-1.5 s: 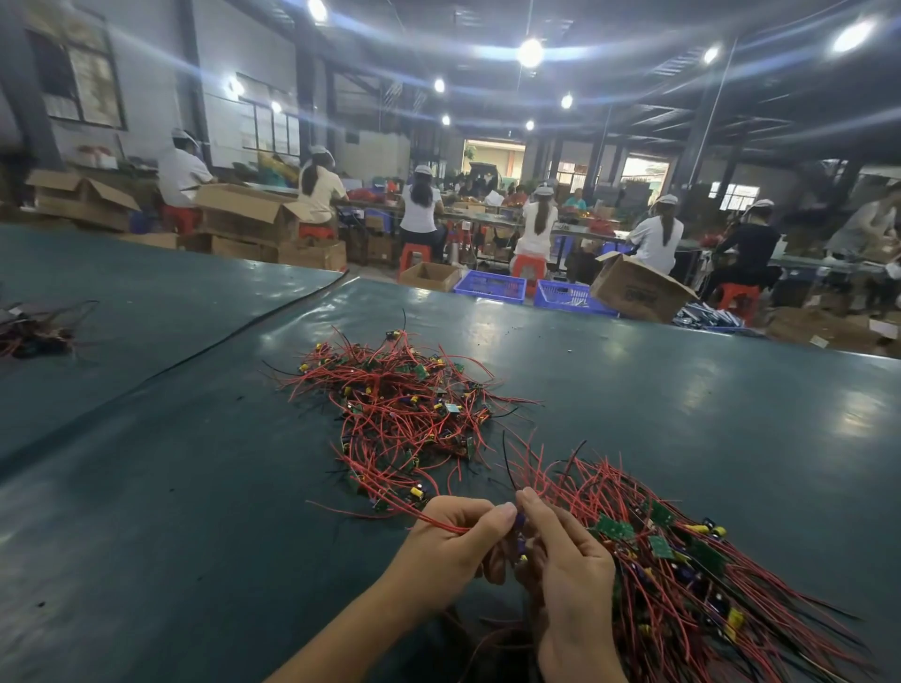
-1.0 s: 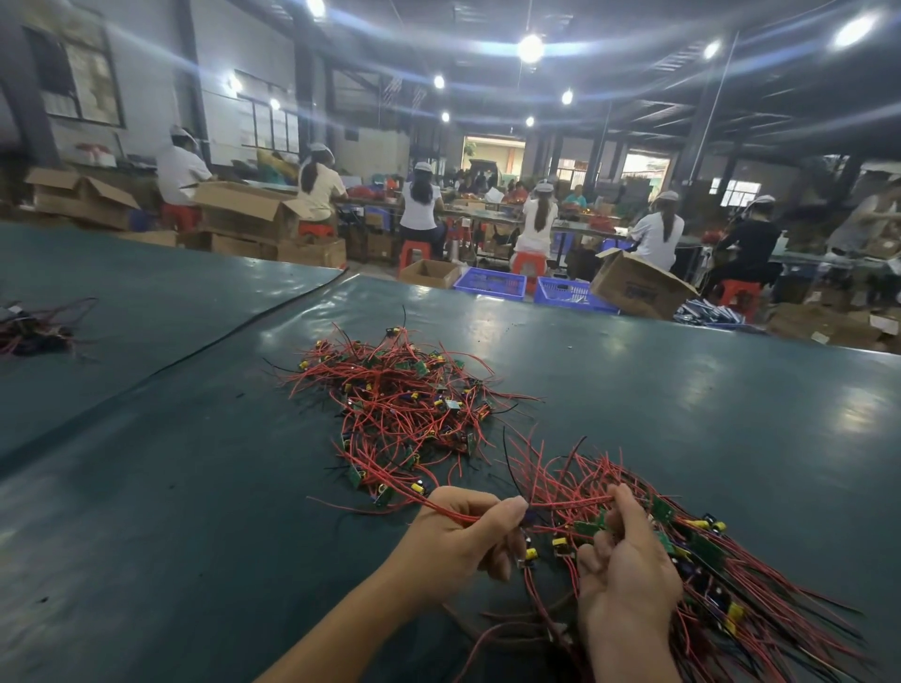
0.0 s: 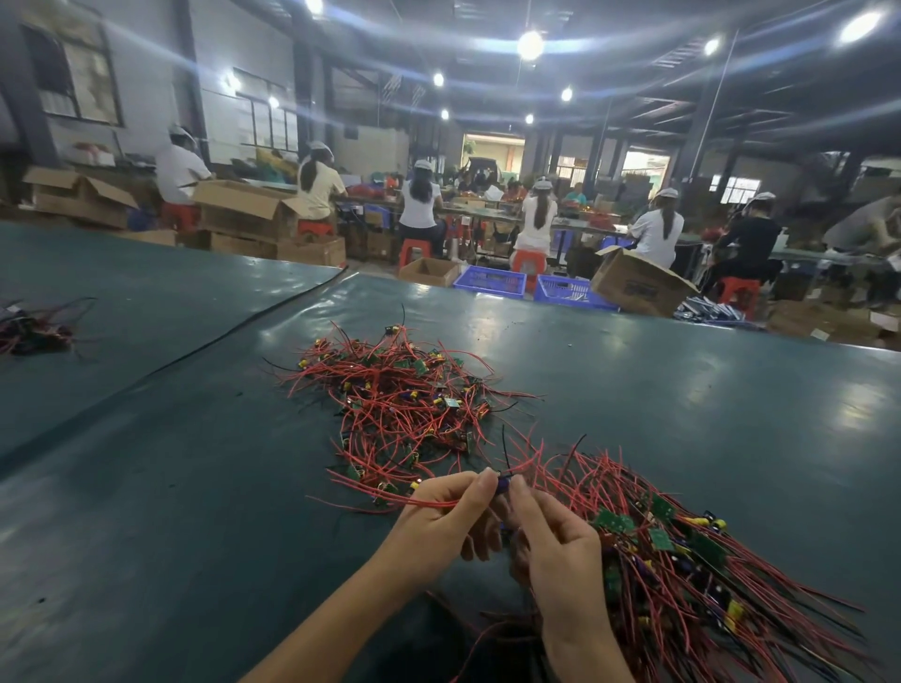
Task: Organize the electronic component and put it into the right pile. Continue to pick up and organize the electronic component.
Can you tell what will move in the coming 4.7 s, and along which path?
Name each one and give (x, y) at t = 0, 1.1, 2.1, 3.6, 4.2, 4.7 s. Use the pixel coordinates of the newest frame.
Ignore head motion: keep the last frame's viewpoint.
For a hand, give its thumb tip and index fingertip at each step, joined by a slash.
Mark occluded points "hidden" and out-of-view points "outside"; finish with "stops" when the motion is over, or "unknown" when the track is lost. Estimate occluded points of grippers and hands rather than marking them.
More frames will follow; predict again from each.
small circuit board with red wires: (503, 483) (513, 524) (513, 524) hidden hidden hidden
left hand: (496, 473)/(511, 514) (409, 488)/(408, 483) (419, 486)/(371, 450) (478, 484)/(476, 487) (497, 486)/(482, 495) (511, 510)/(508, 501)
right hand: (508, 484)/(486, 488) (539, 486)/(553, 469) (546, 491)/(553, 475) (524, 487)/(508, 506) (531, 486)/(513, 481) (513, 489)/(489, 503)

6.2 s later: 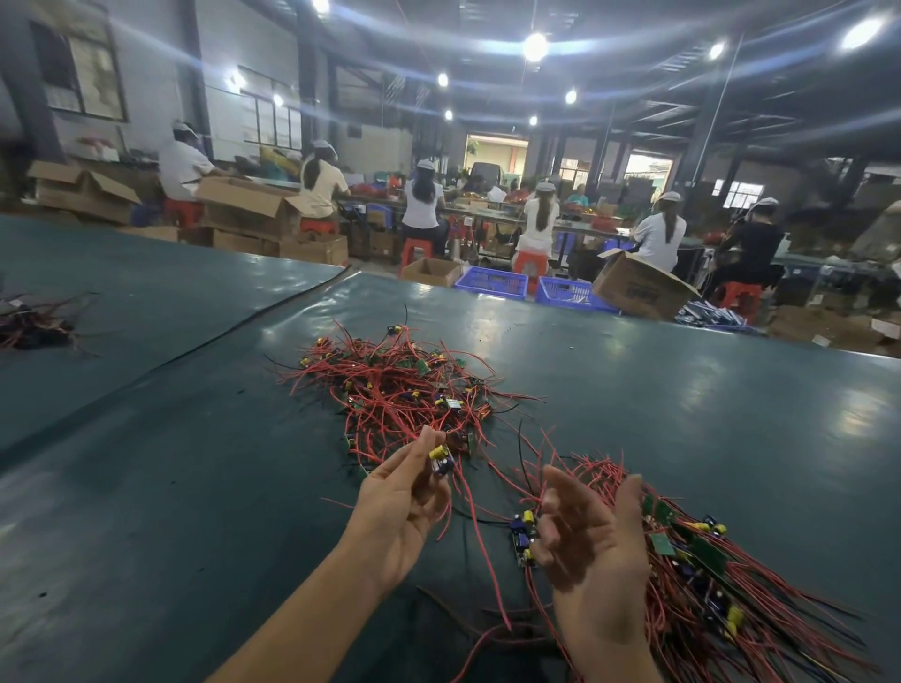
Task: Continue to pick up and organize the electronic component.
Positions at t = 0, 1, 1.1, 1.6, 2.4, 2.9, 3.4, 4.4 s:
small circuit board with red and black wires: (441, 460) (515, 521) (511, 512) (504, 506) (470, 472) (516, 522) (545, 541) hidden
left hand: (438, 438)/(454, 445) (517, 489)/(526, 540) (512, 486)/(527, 529) (512, 484)/(522, 539) (492, 466)/(503, 504) (551, 543)/(532, 542) (401, 486)/(406, 436) (514, 502)/(521, 479)
right hand: (623, 480)/(532, 476) (513, 488)/(500, 490) (510, 491)/(495, 495) (609, 478)/(603, 479) (553, 477)/(530, 485) (523, 485)/(504, 504) (512, 521)/(514, 522) (510, 500)/(487, 495)

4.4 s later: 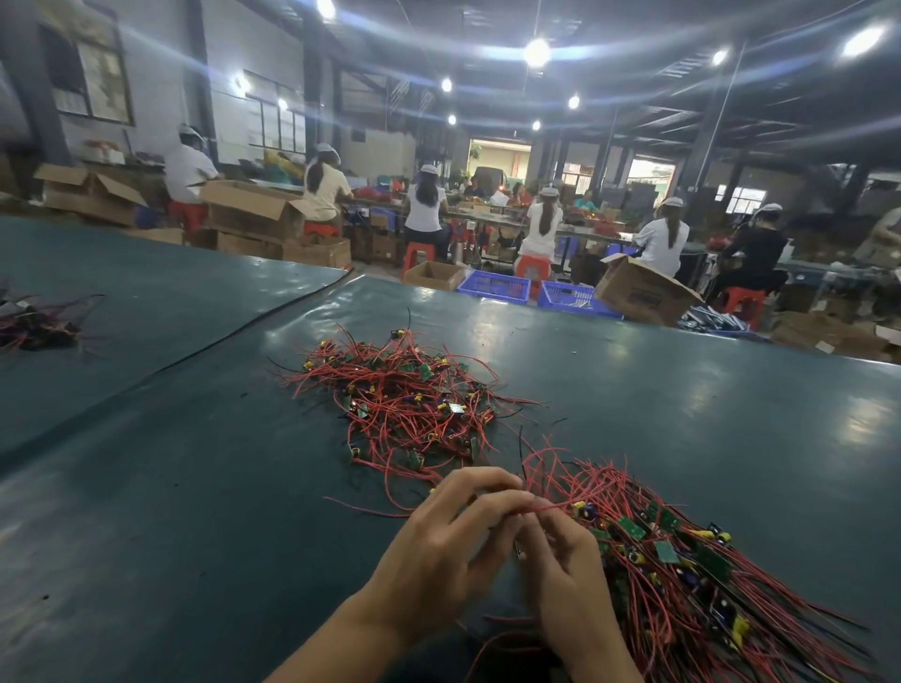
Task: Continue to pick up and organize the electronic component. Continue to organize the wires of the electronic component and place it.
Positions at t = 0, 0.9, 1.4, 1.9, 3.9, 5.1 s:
small circuit board with red wires: hidden hidden hidden hidden (447, 467) (485, 497)
left hand: (518, 508)/(525, 485) (460, 459)/(479, 473) (512, 488)/(518, 527) (504, 481)/(509, 531) (454, 438)/(477, 463) (496, 479)/(501, 497)
right hand: (513, 506)/(491, 500) (546, 489)/(527, 503) (543, 490)/(519, 502) (544, 489)/(523, 511) (640, 467)/(551, 491) (558, 489)/(517, 498)

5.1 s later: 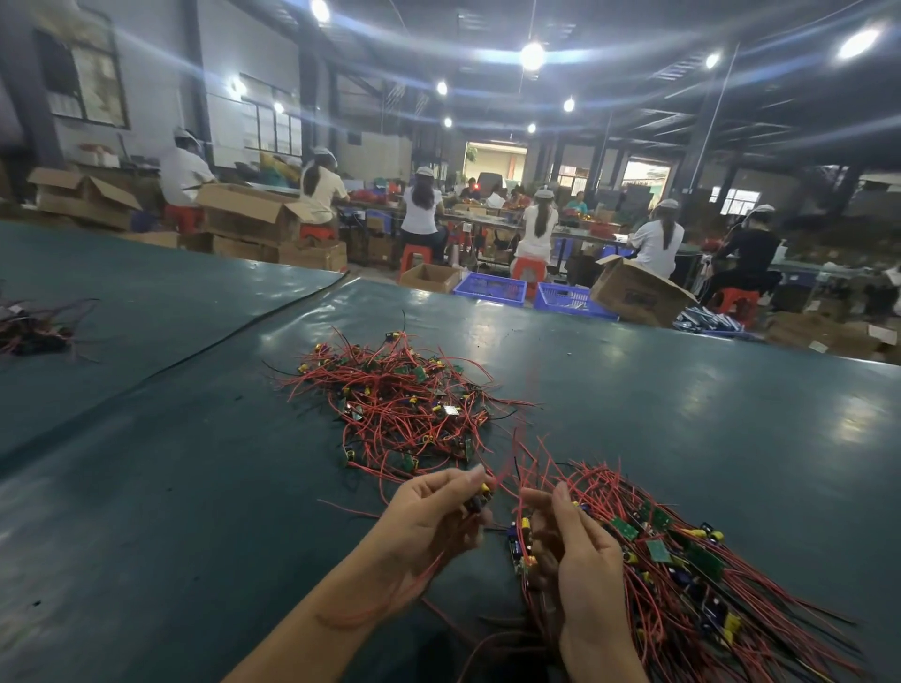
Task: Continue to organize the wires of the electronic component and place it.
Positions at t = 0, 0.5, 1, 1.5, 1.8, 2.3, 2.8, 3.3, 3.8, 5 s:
small circuit board with red wires: (476, 497) (492, 507) (519, 527) (498, 545) stops
small circuit board with red and black wires: hidden hidden (431, 496) (426, 496) (456, 472) (487, 499) (510, 497) (514, 502) (512, 504) (507, 508)
left hand: (488, 480)/(494, 498) (489, 482)/(501, 505) (431, 510)/(417, 472) (418, 487)/(419, 483) (437, 471)/(442, 474) (479, 493)/(478, 495) (498, 516)/(503, 509) (497, 519)/(501, 515) (494, 528)/(501, 524) (499, 531)/(501, 527)
right hand: (550, 489)/(509, 498) (493, 508)/(481, 526) (508, 520)/(516, 543) (515, 518)/(514, 526) (498, 516)/(492, 524) (481, 520)/(474, 541) (513, 503)/(495, 533) (506, 505)/(498, 534) (501, 509)/(492, 534) (500, 509)/(488, 538)

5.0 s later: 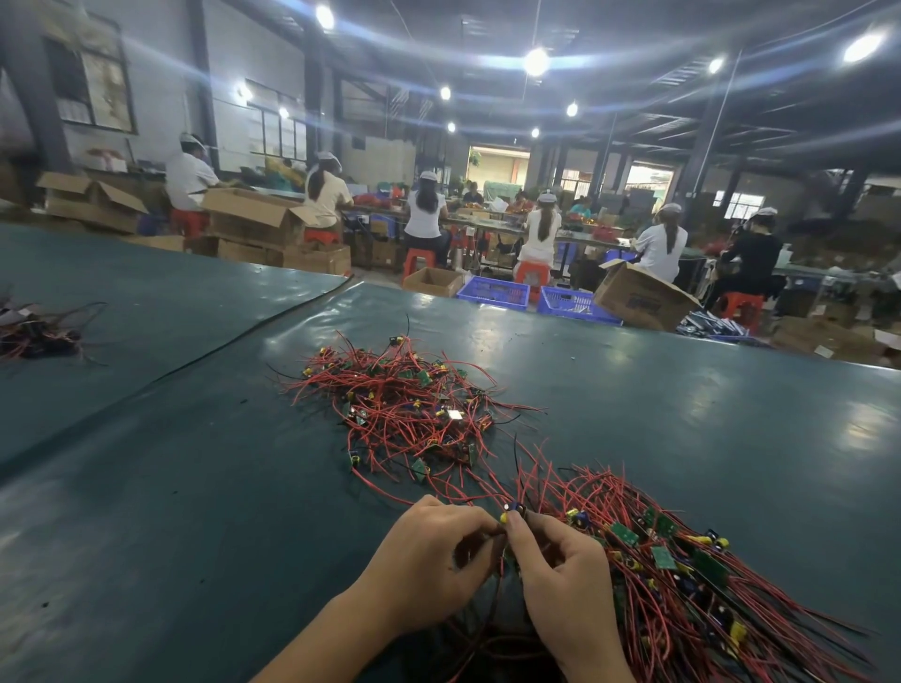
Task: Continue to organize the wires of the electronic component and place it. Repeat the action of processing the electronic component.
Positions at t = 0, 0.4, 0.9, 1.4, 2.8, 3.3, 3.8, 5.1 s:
small circuit board with red and black wires: (511, 514) (507, 511) (504, 502) (511, 497) (466, 475) (501, 511) (502, 526) (457, 516)
left hand: (504, 537)/(506, 533) (506, 544)/(508, 533) (503, 506)/(497, 507) (507, 519)/(499, 525) (467, 471)/(465, 470) (502, 504)/(513, 492) (511, 515)/(507, 528) (505, 509)/(506, 537)
right hand: (504, 514)/(492, 544) (498, 520)/(484, 533) (500, 518)/(479, 526) (509, 509)/(486, 516) (570, 496)/(543, 472) (565, 491)/(535, 473) (537, 489)/(509, 503) (562, 490)/(538, 501)

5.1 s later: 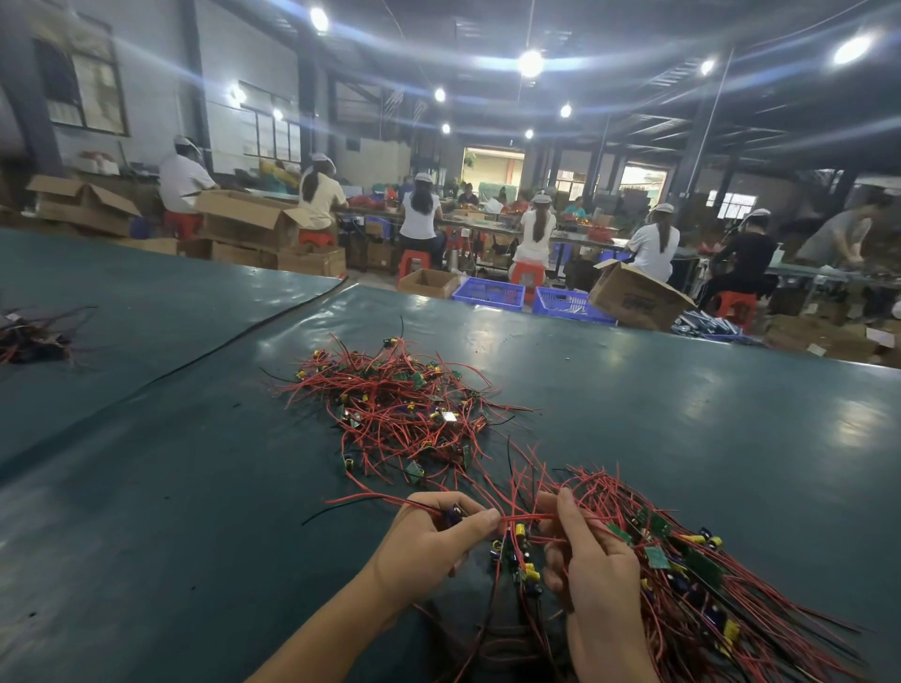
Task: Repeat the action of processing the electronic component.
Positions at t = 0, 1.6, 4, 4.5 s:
small circuit board with red and black wires: (450, 518) (462, 478) (486, 519) (500, 513)
left hand: (498, 511)/(499, 539) (477, 484)/(499, 492) (458, 516)/(454, 562) (505, 487)/(507, 538)
right hand: (555, 491)/(530, 503) (577, 493)/(545, 503) (558, 495)/(547, 501) (506, 505)/(482, 521)

